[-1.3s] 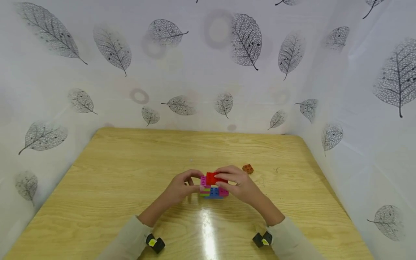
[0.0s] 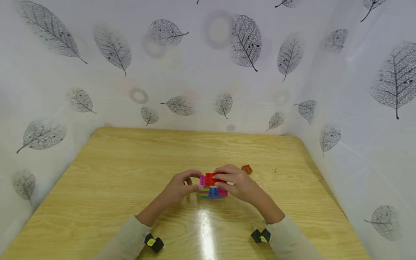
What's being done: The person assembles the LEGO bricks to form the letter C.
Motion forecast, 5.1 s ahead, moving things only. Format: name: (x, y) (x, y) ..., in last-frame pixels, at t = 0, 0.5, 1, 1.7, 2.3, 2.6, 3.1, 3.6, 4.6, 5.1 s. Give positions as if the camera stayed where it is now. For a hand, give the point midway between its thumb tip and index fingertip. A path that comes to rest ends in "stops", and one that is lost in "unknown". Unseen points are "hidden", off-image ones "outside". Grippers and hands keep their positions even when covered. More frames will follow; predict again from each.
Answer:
small orange-brown LEGO brick: (247, 170) (247, 170) (247, 170) (247, 170) (247, 170) (246, 170) (245, 169) (240, 171) (229, 184) (228, 184)
left hand: (204, 182) (204, 182) (205, 182) (206, 181) (209, 183) (209, 183) stops
right hand: (214, 184) (215, 183) (231, 169) (248, 168) (248, 170) (247, 171) (245, 170) (239, 172) (228, 188) (227, 188)

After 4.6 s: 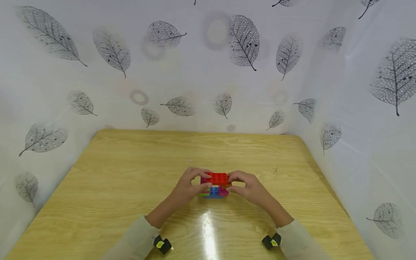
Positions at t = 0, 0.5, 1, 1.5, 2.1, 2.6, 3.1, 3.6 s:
red LEGO brick: (217, 178) (218, 178) (218, 178) (218, 178) (218, 178) (217, 178) (218, 178) (216, 168)
small orange-brown LEGO brick: (228, 183) (227, 184) (228, 184) (228, 184) (228, 184) (228, 184) (228, 184) (226, 175)
left hand: (211, 183) (212, 182) (213, 182) (213, 182) (213, 183) (205, 182) (204, 185) (205, 175)
right hand: (228, 188) (227, 188) (226, 187) (227, 186) (228, 187) (230, 186) (230, 186) (227, 176)

